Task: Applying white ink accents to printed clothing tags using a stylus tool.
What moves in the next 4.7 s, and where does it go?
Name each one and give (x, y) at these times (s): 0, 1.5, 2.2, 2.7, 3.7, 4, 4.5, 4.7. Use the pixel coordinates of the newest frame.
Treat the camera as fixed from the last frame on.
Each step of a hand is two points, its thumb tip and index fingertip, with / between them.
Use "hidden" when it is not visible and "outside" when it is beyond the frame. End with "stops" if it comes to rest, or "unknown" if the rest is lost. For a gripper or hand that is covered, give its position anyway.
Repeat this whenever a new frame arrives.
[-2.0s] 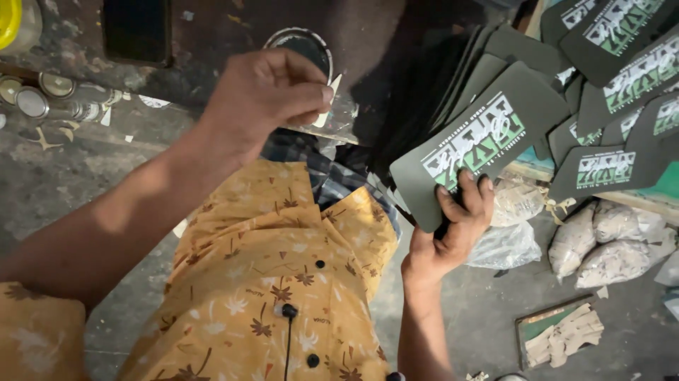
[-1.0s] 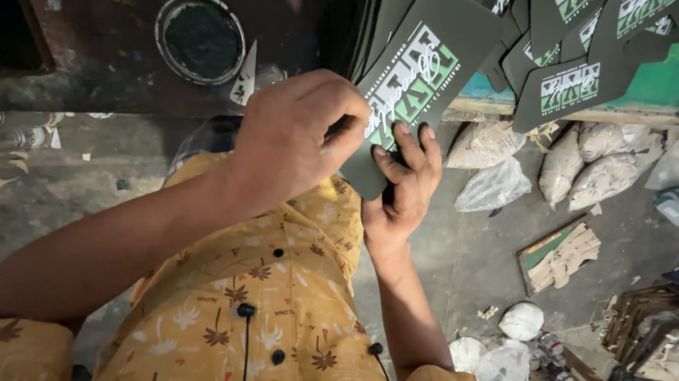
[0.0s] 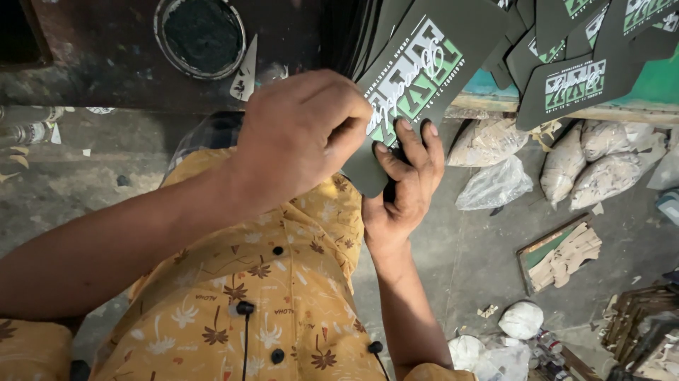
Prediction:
thin needle stylus: (372, 114) (370, 98) (337, 93) (378, 89) (373, 95) (373, 95) (383, 77) (396, 60)
dark printed clothing tag: (416, 84) (419, 78) outside outside stops
left hand: (367, 117)/(356, 116) (363, 98)/(349, 101) (327, 91)/(316, 93) (373, 93)/(359, 89) (367, 97)/(358, 91) (367, 96)/(354, 94) (375, 81)/(363, 81) (388, 59)/(379, 56)
right hand: (368, 165)/(378, 152) (381, 166)/(385, 148) (558, 81)/(640, 22) (369, 191)/(383, 162) (368, 196)/(379, 165) stops

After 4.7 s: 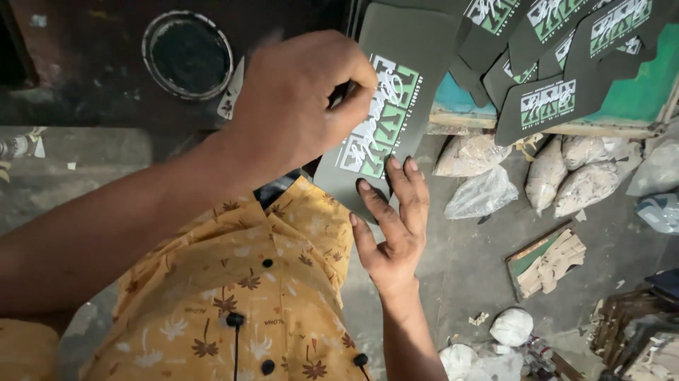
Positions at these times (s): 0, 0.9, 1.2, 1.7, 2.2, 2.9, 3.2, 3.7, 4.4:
thin needle stylus: (377, 88) (378, 82) (289, 44) (198, 69) (189, 61) (376, 93) (379, 91) (379, 90) (420, 80)
left hand: (370, 86)/(360, 84) (363, 87)/(352, 87) (268, 50)/(265, 48) (190, 75)/(185, 68) (184, 64)/(177, 59) (368, 94)/(353, 91) (366, 92)/(358, 92) (367, 93)/(357, 92) (403, 82)/(398, 82)
right hand: (357, 213)/(363, 186) (355, 214)/(362, 185) (356, 216)/(360, 189) (364, 216)/(367, 189) (367, 217)/(368, 191) (354, 221)/(358, 200) stops

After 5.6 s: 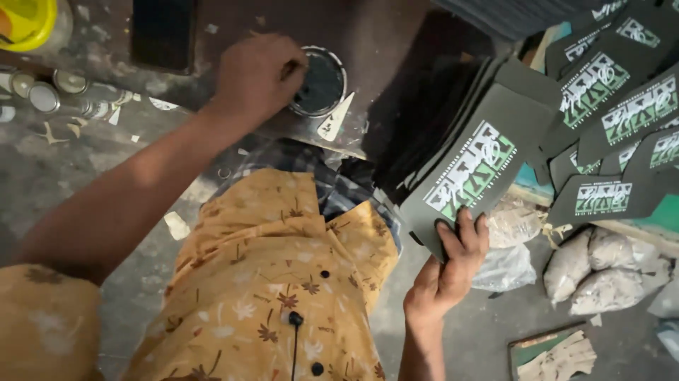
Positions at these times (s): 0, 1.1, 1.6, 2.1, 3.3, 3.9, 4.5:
thin needle stylus: (306, 67) (344, 98) (446, 179) (440, 180) (440, 170) (440, 172) (410, 136)
left hand: (300, 69)/(298, 61) (338, 98)/(334, 94) (438, 184)/(436, 176) (434, 182)/(430, 178) (431, 170)/(427, 171) (431, 169)/(427, 171) (396, 137)/(391, 137)
right hand: (442, 245)/(443, 225) (434, 243)/(437, 218) (416, 239)/(415, 209) (416, 240)/(414, 208) (416, 239)/(414, 208) (416, 236)/(415, 208) outside

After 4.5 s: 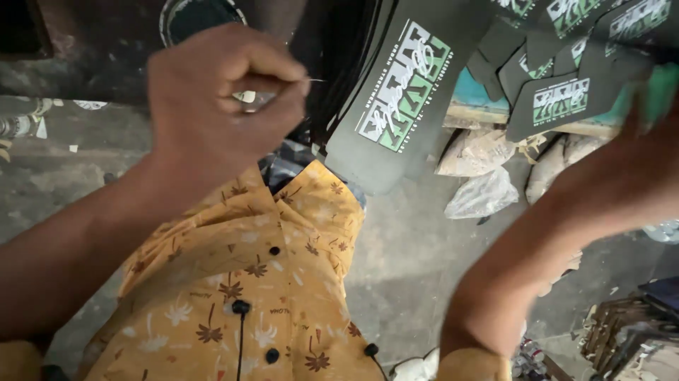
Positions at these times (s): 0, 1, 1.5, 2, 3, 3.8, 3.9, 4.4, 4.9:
thin needle stylus: (315, 80) (219, 46) (217, 35) (381, 123) (380, 123) (376, 106) (378, 107) (377, 107) (387, 83)
dark printed clothing tag: (406, 87) (393, 87) (398, 85) (421, 83) stops
left hand: (299, 85)/(291, 86) (215, 51)/(208, 43) (212, 41)/(204, 36) (373, 124)/(366, 118) (375, 120)/(366, 122) (369, 111)/(358, 114) (371, 109)/(359, 110) (371, 110)/(361, 112) (373, 87)/(366, 89)
right hand: (645, 97)/(657, 73) (373, 197)/(385, 170) (377, 190)/(388, 167) (368, 186)/(383, 161) (363, 189)/(377, 161) stops

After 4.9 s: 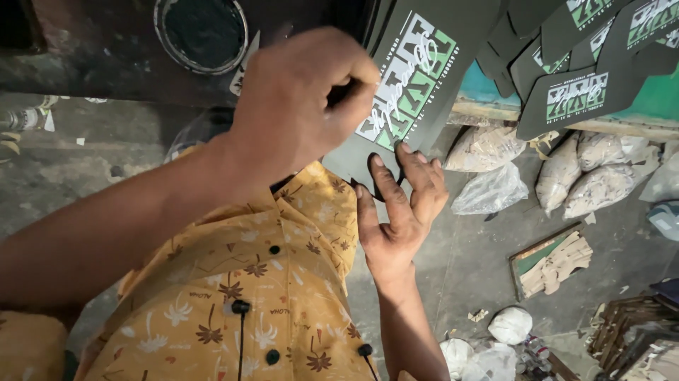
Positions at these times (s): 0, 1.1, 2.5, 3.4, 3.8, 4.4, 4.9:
thin needle stylus: (379, 83) (379, 80) (324, 92) (381, 87) (381, 86) (382, 85) (385, 81)
dark printed clothing tag: (410, 80) (402, 82) (385, 90) (403, 92) stops
left hand: (364, 87)/(357, 89) (363, 77)/(355, 79) (307, 86)/(296, 82) (371, 90)/(357, 89) stops

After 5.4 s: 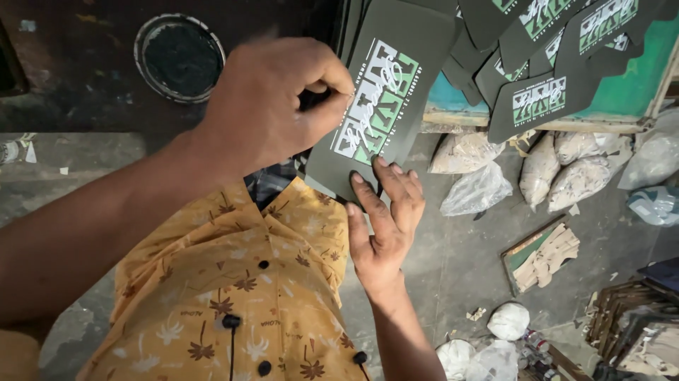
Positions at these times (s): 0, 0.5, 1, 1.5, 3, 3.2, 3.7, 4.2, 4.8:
thin needle stylus: (353, 95) (229, 64) (193, 89) (174, 58) (178, 42) (178, 40) (178, 44) (348, 107) (348, 108)
dark printed clothing tag: (378, 103) (427, 73) outside (570, 13) stops
dark printed clothing tag: hidden (370, 93) (370, 93) (324, 101) (304, 105) (308, 102) (326, 108) (357, 107) (360, 106)
left hand: (345, 96)/(333, 94) (218, 62)/(210, 65) (181, 87)/(173, 81) (169, 65)/(161, 60) (169, 48)/(160, 44) (169, 48)/(162, 45) (173, 51)/(165, 47) (341, 111)/(331, 107) (338, 111)/(329, 108)
right hand: (348, 205)/(356, 180) (506, 154)/(514, 130) (622, 61)/(640, 32) (381, 199)/(407, 159) (373, 210)/(366, 191) (374, 210)/(366, 191) (377, 210)/(370, 197) (369, 215)/(362, 198) (366, 213)/(361, 199)

